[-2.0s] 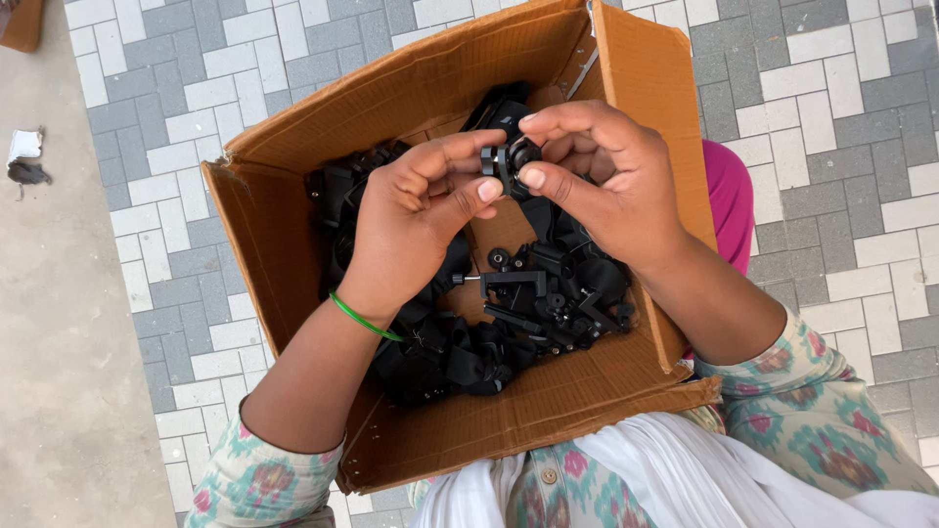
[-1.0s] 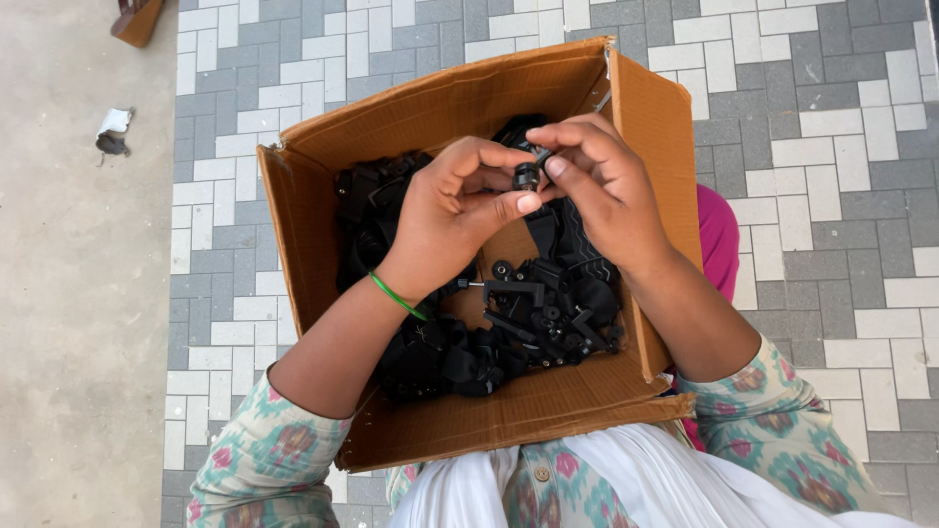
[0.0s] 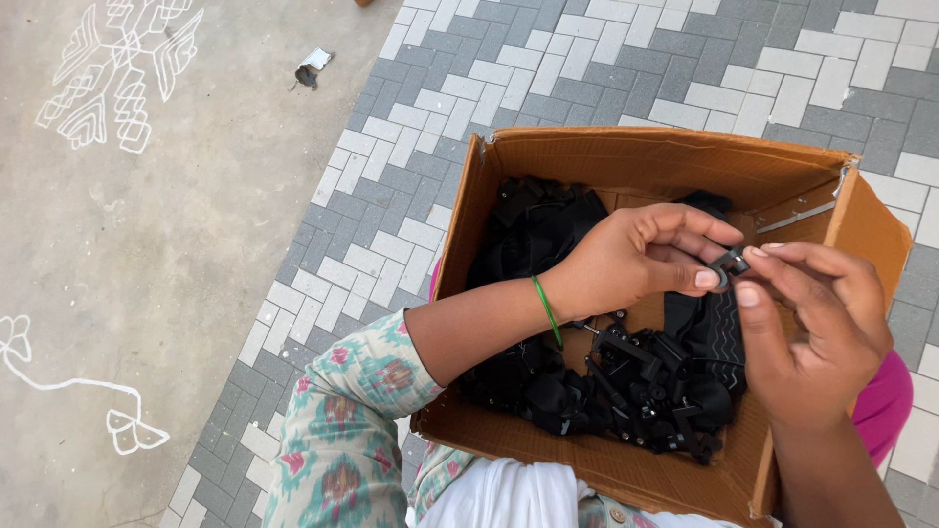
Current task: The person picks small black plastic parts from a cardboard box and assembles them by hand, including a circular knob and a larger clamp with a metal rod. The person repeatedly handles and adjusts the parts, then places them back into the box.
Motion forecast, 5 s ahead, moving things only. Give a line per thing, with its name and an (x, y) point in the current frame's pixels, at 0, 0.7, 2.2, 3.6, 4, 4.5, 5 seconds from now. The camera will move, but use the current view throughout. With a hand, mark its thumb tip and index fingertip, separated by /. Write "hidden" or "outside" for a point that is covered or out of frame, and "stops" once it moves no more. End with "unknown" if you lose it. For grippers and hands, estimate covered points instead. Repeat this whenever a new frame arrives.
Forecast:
small black mount adapter with metal screw: (729, 265) (738, 263) (740, 265) (743, 267) (736, 271) (760, 263) (764, 265)
left hand: (710, 279)/(736, 238) (725, 287)/(748, 240) (720, 271)/(716, 279) (741, 281)/(727, 264) (740, 285)/(721, 321) (747, 289)/(732, 264) (744, 281)/(746, 252)
right hand: (744, 275)/(755, 257) (758, 270)/(776, 250) (744, 277)/(757, 253) (754, 282)/(760, 259) (750, 284)/(756, 260) (765, 283)/(802, 261) (764, 289)/(812, 264)

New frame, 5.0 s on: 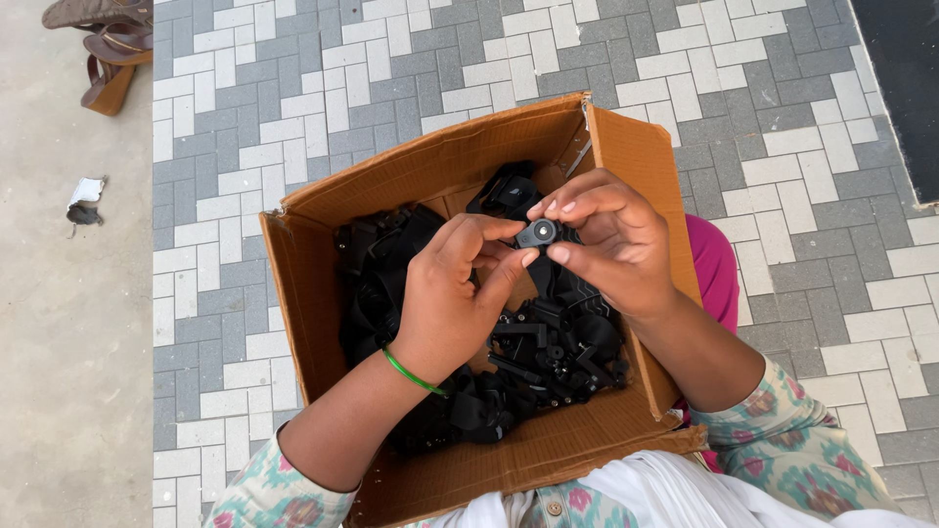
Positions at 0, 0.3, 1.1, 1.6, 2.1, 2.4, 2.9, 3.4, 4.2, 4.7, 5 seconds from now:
small black mount adapter with metal screw: (538, 233) (542, 241) (539, 231) (537, 230) (530, 224) (531, 221) (528, 230) (529, 226) (532, 222) (530, 226) (526, 218)
left hand: (532, 254)/(519, 230) (532, 260)/(519, 235) (531, 253)/(525, 235) (529, 253)/(527, 238) (520, 248)/(520, 238) (516, 240)/(523, 235) (521, 244)/(525, 244) (519, 243)/(523, 240) (519, 241)/(525, 239) (519, 244)/(521, 242) (514, 236)/(518, 233)
right hand: (553, 251)/(567, 218) (570, 245)/(591, 201) (560, 240)/(573, 216) (545, 248)/(565, 212) (542, 235)/(543, 208) (558, 228)/(558, 200) (545, 231)/(541, 231) (540, 235)/(539, 214) (554, 229)/(549, 215) (540, 223)/(542, 210) (555, 221)/(553, 205)

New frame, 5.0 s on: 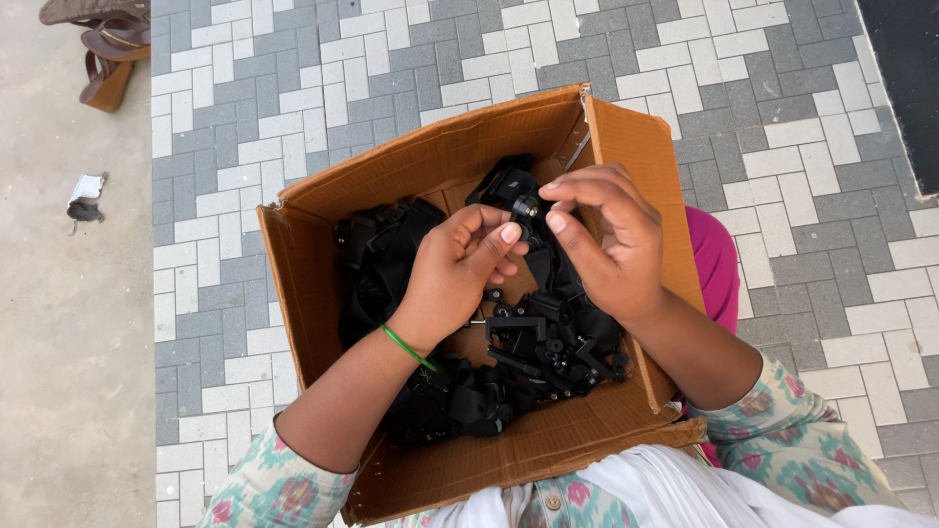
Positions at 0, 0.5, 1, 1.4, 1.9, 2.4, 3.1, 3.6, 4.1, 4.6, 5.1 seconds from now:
left hand: (513, 229)/(517, 226) (519, 236)/(519, 231) (518, 236)/(520, 229) (527, 245)/(519, 241) (528, 239)/(516, 205) (526, 245)/(514, 213) (527, 245)/(515, 218) (529, 246)/(517, 217) (528, 245)/(518, 217) stops
right hand: (554, 212)/(553, 197) (530, 225)/(538, 199) (548, 204)/(540, 190) (556, 213)/(546, 196) (547, 223)/(541, 201) (564, 228)/(565, 221) (548, 223)/(544, 207) (560, 221)/(554, 212) (554, 224)/(553, 212) (544, 229)/(543, 214) (535, 229)/(542, 216)

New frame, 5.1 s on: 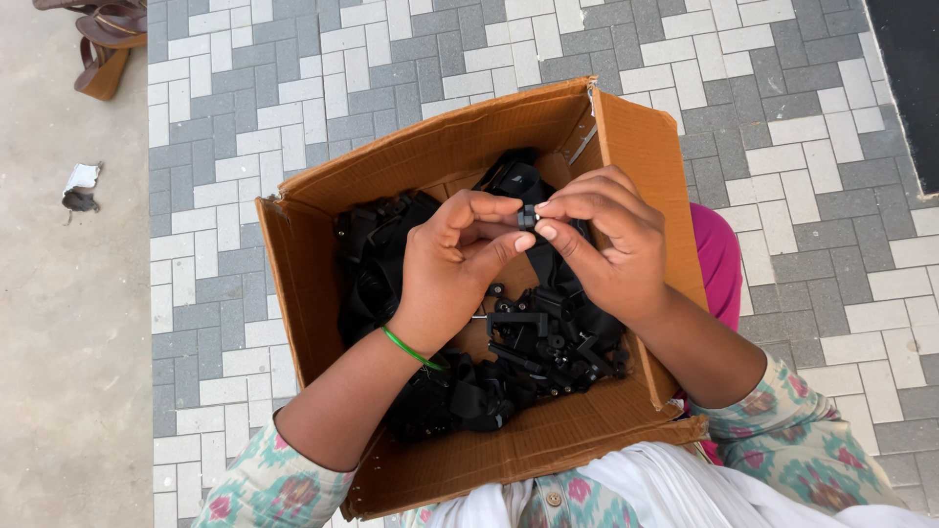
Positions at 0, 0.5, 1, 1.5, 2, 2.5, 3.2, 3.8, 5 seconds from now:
left hand: (525, 239)/(518, 209) (528, 236)/(517, 205) (522, 238)/(518, 208) (525, 239)/(514, 212) (529, 233)/(515, 196) (503, 216)/(516, 198) (538, 241)/(531, 210) (525, 237)/(523, 195) (519, 234)/(516, 217)
right hand: (540, 224)/(547, 211) (552, 212)/(553, 200) (545, 216)/(548, 206) (554, 206)/(538, 190) (532, 225)/(536, 203) (555, 216)/(554, 192) (554, 229)/(553, 193) (552, 226)/(551, 203) (544, 236)/(545, 209)

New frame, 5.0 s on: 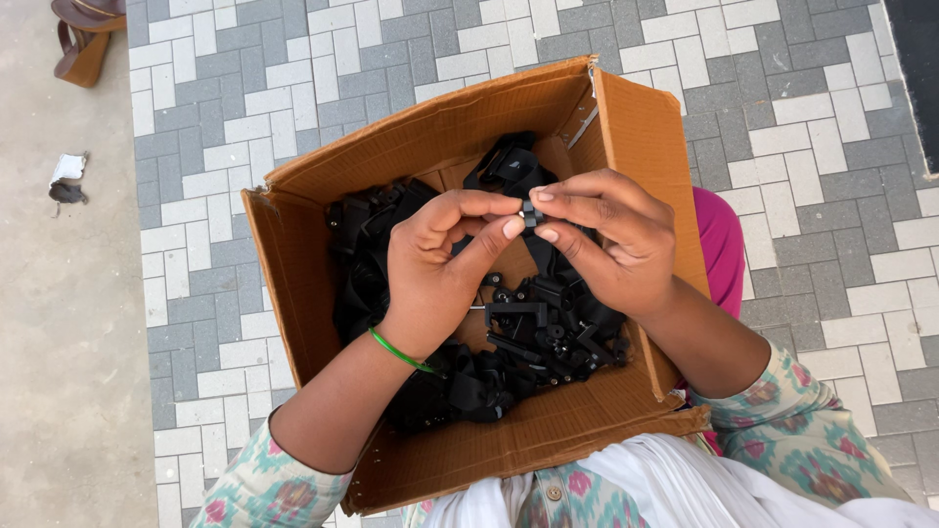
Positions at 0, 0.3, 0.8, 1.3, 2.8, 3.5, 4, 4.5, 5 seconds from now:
small black mount adapter with metal screw: (531, 216) (535, 219) (530, 215) (533, 215) (537, 220) (517, 212) (500, 205) stops
small black pronged mount adapter: (491, 279) (491, 279) (491, 279) (491, 279) (491, 279) (491, 279) (488, 279) (486, 278) (549, 201)
left hand: (515, 227)/(512, 209) (516, 231)/(511, 222) (506, 219)/(516, 187) (510, 224)/(515, 193) (525, 240)/(526, 199) (501, 217)/(506, 192) (487, 205)/(499, 187) (481, 212)/(503, 178) (491, 211)/(503, 190)
right hand: (541, 229)/(542, 201) (541, 236)/(549, 198) (519, 238)/(532, 194) (529, 231)/(536, 197) (535, 234)/(551, 206) (553, 217)/(545, 202) (514, 312)/(487, 307) (502, 302)/(500, 293) (557, 217)/(551, 184)

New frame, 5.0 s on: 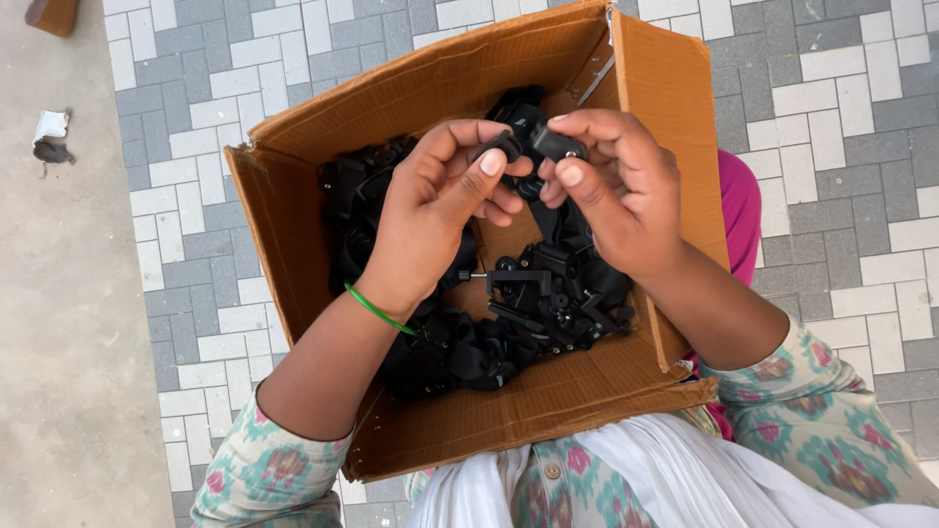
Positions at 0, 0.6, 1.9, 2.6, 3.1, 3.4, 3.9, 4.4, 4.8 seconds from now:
small black mount adapter with metal screw: (502, 148) (525, 155) (534, 175) stops
small black pronged mount adapter: (558, 145) (561, 145) (538, 162) (538, 168) (544, 157) (543, 154) stops
left hand: (492, 156)/(506, 133) (517, 174)/(524, 139) (535, 199)/(532, 156) (529, 201)/(526, 172) (531, 201)/(528, 151) (522, 183)/(527, 140) (518, 176)/(522, 147) (514, 171)/(527, 141) (511, 171)/(524, 143)
right hand: (566, 163)/(560, 125) (585, 162)/(573, 129) (562, 173)/(555, 145) (564, 176)/(554, 151) (565, 174)/(566, 142) (566, 171)/(562, 136) (569, 166)/(576, 135) (580, 158)/(592, 130) (565, 172)/(584, 123)

